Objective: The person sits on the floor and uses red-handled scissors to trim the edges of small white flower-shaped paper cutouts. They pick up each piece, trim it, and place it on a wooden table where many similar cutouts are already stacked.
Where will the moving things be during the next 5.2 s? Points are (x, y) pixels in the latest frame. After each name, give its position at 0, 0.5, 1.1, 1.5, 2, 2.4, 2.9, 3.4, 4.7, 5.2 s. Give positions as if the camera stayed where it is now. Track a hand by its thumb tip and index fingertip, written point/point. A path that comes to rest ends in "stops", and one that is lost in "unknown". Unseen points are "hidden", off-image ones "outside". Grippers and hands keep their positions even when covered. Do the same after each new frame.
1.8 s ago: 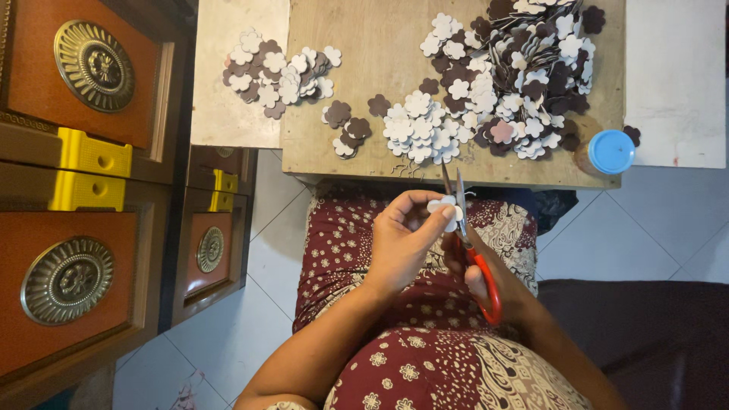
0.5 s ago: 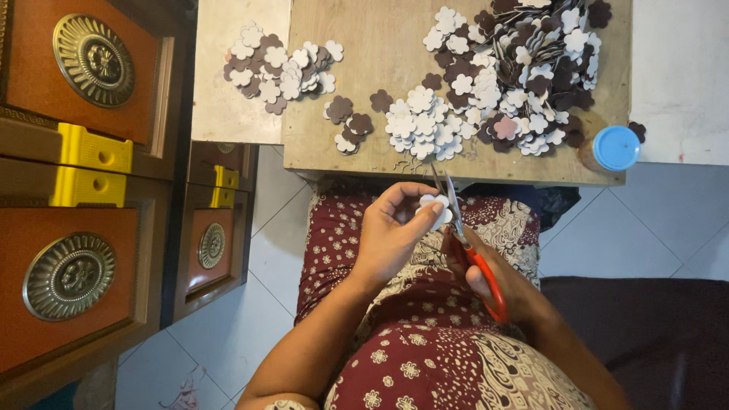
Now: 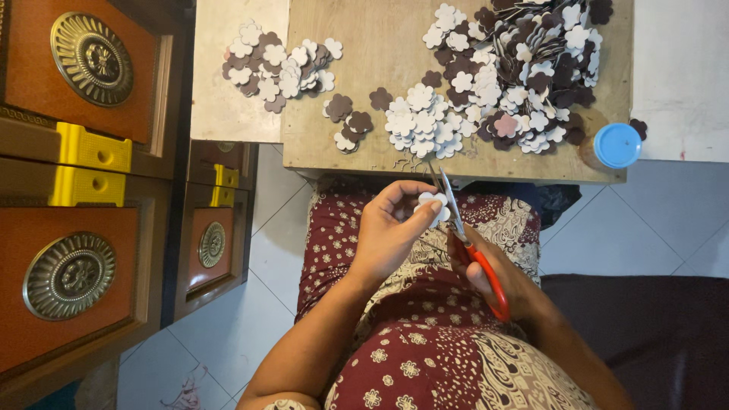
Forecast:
red-handled scissors: (468, 245) (465, 245) (424, 225) (439, 232) (456, 233) (458, 230) (460, 234) stops
white paper flower cutout: (433, 207) (423, 201) (378, 179) (400, 180) (421, 188) (425, 186) (420, 185) (424, 184) (420, 185) (431, 192)
left hand: (436, 206)/(433, 192) (424, 199)/(421, 185) (382, 183)/(376, 170) (405, 184)/(404, 179) (426, 192)/(423, 183) (429, 190)/(422, 179) (426, 191)/(420, 175) (427, 190)/(421, 174) (421, 190)/(411, 170) (431, 195)/(424, 178)
right hand: (475, 268)/(444, 230) (475, 269)/(449, 259) (411, 248)/(431, 232) (427, 254)/(432, 232) (459, 254)/(439, 214) (464, 252)/(440, 219) (464, 251)/(442, 245) (462, 251)/(436, 233) (467, 259)/(453, 254) (466, 258)/(439, 226)

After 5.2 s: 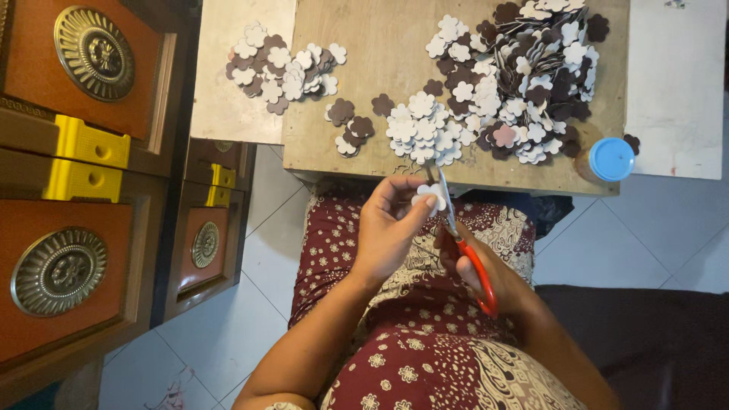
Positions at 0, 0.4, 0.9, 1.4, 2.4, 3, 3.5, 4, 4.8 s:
white paper flower cutout: (429, 198) (442, 203) (444, 203) (445, 210) (428, 211) (426, 210) (420, 206) stops
left hand: (430, 201)/(424, 184) (441, 207)/(435, 196) (443, 206)/(438, 197) (447, 213)/(443, 200) (427, 209)/(426, 196) (433, 208)/(424, 186) (428, 207)/(415, 179) stops
right hand: (464, 264)/(436, 233) (466, 264)/(434, 225) (465, 268)/(436, 234) (470, 267)/(438, 226) (469, 268)/(439, 245) (462, 268)/(438, 237) (470, 270)/(443, 255) (462, 268)/(438, 241) (470, 270)/(446, 249)

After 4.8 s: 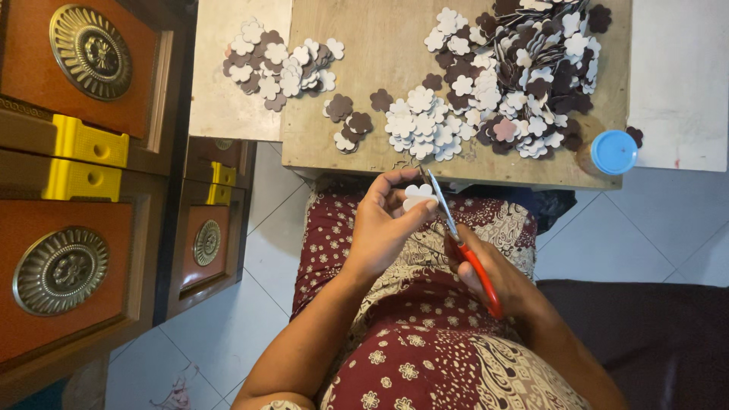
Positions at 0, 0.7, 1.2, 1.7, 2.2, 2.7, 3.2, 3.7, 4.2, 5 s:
red-handled scissors: (461, 245) (460, 245) (461, 248) (460, 250) (460, 246) (467, 243) (466, 242) (473, 232) (473, 223) (433, 238)
white paper flower cutout: (420, 198) (418, 193) (420, 195) (416, 197) (427, 202) (441, 201) (443, 202) (435, 196) hidden hidden
left hand: (428, 206)/(414, 174) (425, 201)/(409, 172) (425, 204)/(412, 173) (418, 204)/(406, 172) (420, 199)/(410, 171) (436, 205)/(432, 185) (442, 207)/(439, 191) (431, 202)/(429, 187) (385, 123)/(369, 102) (373, 124)/(356, 115)
right hand: (470, 266)/(446, 245) (463, 268)/(447, 248) (469, 270)/(446, 255) (458, 273)/(453, 261) (461, 268)/(455, 227) (475, 262)/(434, 236) (468, 262)/(437, 228) (470, 241)/(452, 238) (470, 233)/(455, 237) (426, 256)/(433, 245)

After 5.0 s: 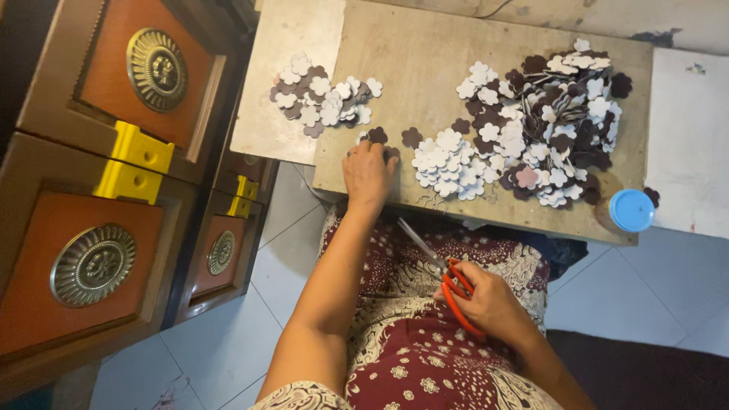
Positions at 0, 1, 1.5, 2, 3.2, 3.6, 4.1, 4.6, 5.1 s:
red-handled scissors: (448, 272) (471, 263) (466, 274) (467, 280) (474, 276) stops
white paper flower cutout with brown back: (375, 137) (424, 207) (434, 237) (436, 238) (443, 229) (446, 231) (440, 224) (452, 229) (451, 231)
left hand: (399, 157)/(385, 147) (420, 207)/(417, 190) (434, 237)/(426, 219) (434, 240)/(427, 223) (437, 231)/(433, 216) (438, 232)/(434, 218) (435, 225)/(433, 210) (447, 230)/(439, 214) (445, 232)/(436, 215)
right hand: (440, 289)/(447, 279) (476, 284)/(443, 263) (465, 294)/(441, 270) (465, 300)/(448, 275) (476, 290)/(452, 271) (475, 294)/(458, 285) (467, 293)/(462, 293) (475, 290)/(451, 273) (477, 297)/(454, 268)

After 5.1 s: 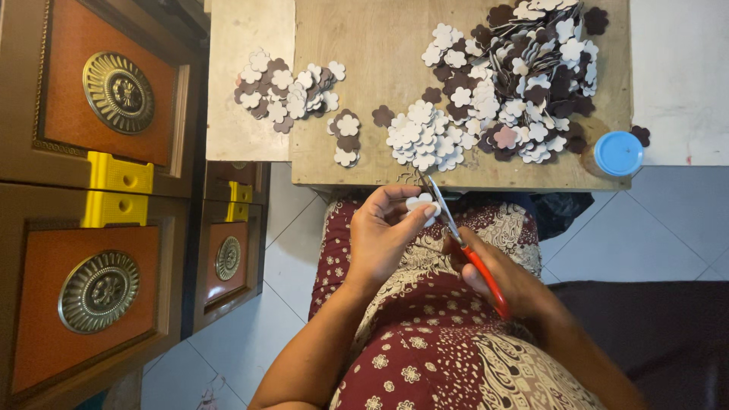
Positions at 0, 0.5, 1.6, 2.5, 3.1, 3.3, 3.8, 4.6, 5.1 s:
left hand: (427, 208)/(418, 192) (427, 210)/(419, 195) (427, 204)/(419, 178) (428, 205)/(419, 184) (427, 207)/(417, 185) (425, 209)/(416, 184) (424, 207)/(410, 181) (421, 211)/(402, 170) (426, 206)/(414, 177)
right hand: (466, 267)/(447, 241) (470, 266)/(451, 245) (455, 248)/(446, 239) (463, 259)/(444, 245) (467, 260)/(456, 233) (471, 261)/(453, 258) (469, 265)/(455, 248) (466, 267)/(457, 262) (472, 263)/(447, 243)

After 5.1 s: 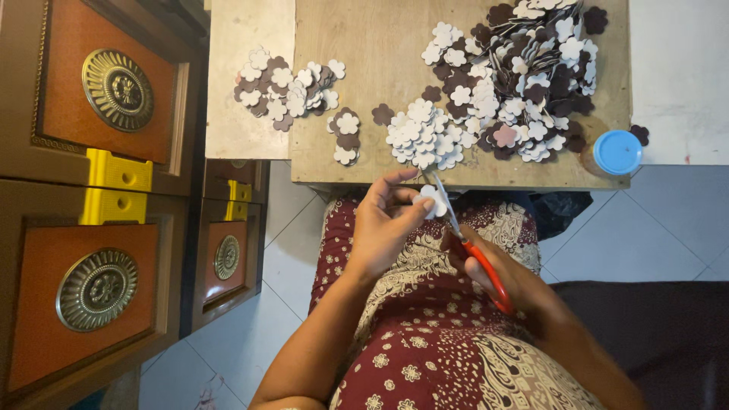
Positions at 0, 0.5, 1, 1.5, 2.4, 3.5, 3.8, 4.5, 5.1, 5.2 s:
white paper flower cutout with brown back: (432, 202) (447, 206) (449, 205) (438, 208) (435, 211) (417, 203) (420, 202) (420, 202) (426, 202) (427, 202)
left hand: (425, 204)/(414, 175) (446, 211)/(443, 206) (448, 210)/(444, 204) (435, 205)/(436, 198) (435, 204)/(435, 199) (423, 200)/(418, 184) (427, 206)/(416, 187) (422, 203)/(421, 186) stops
right hand: (471, 261)/(447, 242) (477, 268)/(443, 229) (471, 266)/(444, 222) (469, 266)/(443, 236) (470, 264)/(445, 234) (467, 264)/(464, 267) (466, 263)/(452, 247) (473, 269)/(452, 240) (471, 268)/(451, 254) (473, 269)/(451, 253)

